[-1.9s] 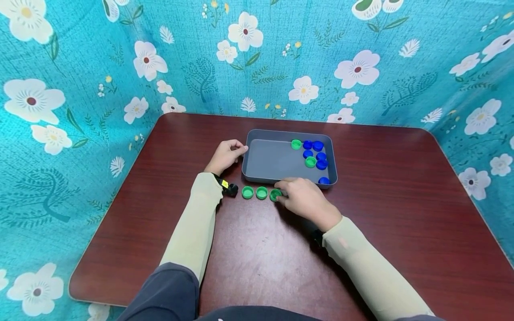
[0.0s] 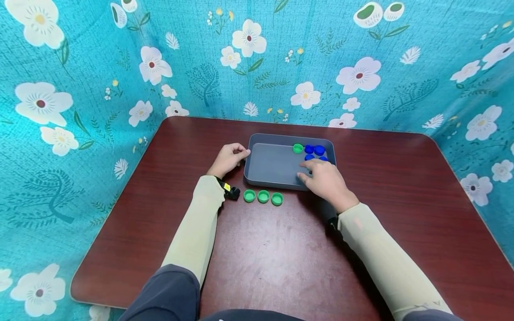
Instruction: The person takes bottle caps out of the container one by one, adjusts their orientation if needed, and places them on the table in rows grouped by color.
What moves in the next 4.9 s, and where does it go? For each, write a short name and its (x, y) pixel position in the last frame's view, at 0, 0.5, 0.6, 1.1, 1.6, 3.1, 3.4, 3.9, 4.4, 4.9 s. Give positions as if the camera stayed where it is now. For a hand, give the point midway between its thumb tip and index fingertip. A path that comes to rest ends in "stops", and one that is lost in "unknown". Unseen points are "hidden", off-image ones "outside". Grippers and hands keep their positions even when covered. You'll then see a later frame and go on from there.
green bottle cap: (312, 166) (312, 166) (312, 166) (313, 164) (312, 165) (310, 168) (311, 166) (312, 166) (312, 168) (304, 173)
right hand: (303, 170) (309, 164) (310, 163) (313, 162) (313, 163) (311, 168) (312, 165) (312, 165) (310, 168) (304, 175)

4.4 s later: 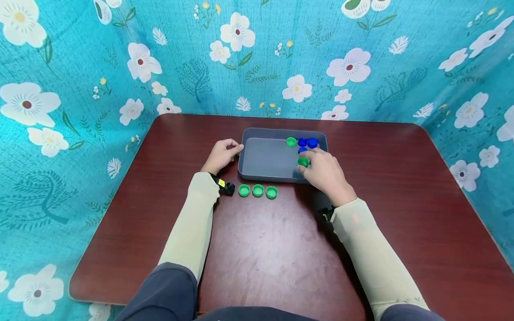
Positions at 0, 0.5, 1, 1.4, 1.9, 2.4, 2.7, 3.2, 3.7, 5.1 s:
green bottle cap: (304, 161) (296, 167) (291, 172) (288, 174) (289, 179) (286, 181) (286, 182) (285, 185) (285, 188) (283, 190)
right hand: (303, 162) (296, 168) (291, 172) (288, 175) (288, 179) (286, 181) (285, 184) (284, 187) (284, 190) (285, 192)

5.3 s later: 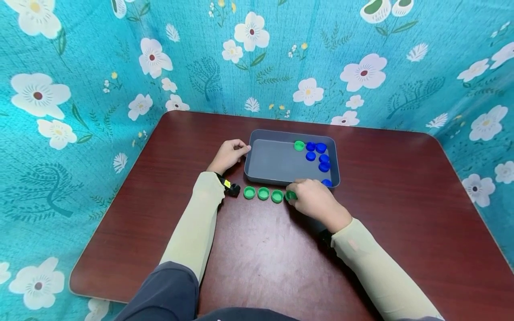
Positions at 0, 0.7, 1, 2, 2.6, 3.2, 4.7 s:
right hand: (294, 198) (293, 200) (291, 201) (294, 202) (294, 200) (303, 180) (305, 143)

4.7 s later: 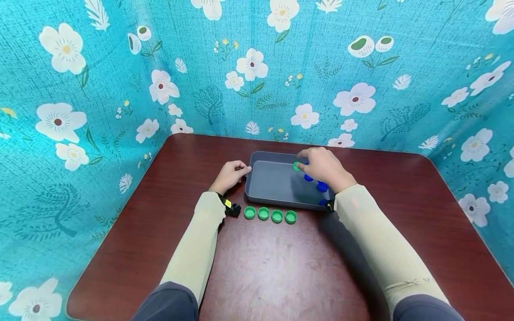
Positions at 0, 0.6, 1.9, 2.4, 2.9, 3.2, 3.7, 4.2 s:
right hand: (302, 162) (299, 161) (300, 167) (299, 168) stops

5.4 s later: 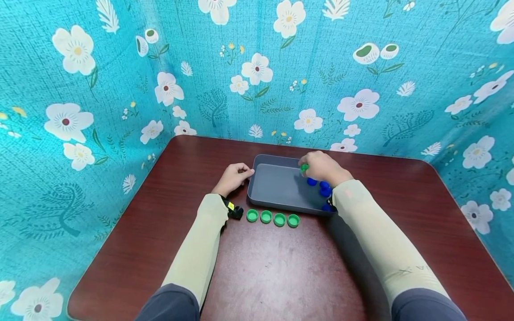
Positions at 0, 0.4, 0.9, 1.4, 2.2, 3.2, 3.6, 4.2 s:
green bottle cap: (304, 168) (307, 168) (308, 170) (308, 173) (309, 178) (308, 187) (310, 191) (310, 200)
right hand: (305, 170) (307, 171) (308, 172) (307, 176) (307, 181) (307, 189) (308, 193) (309, 201)

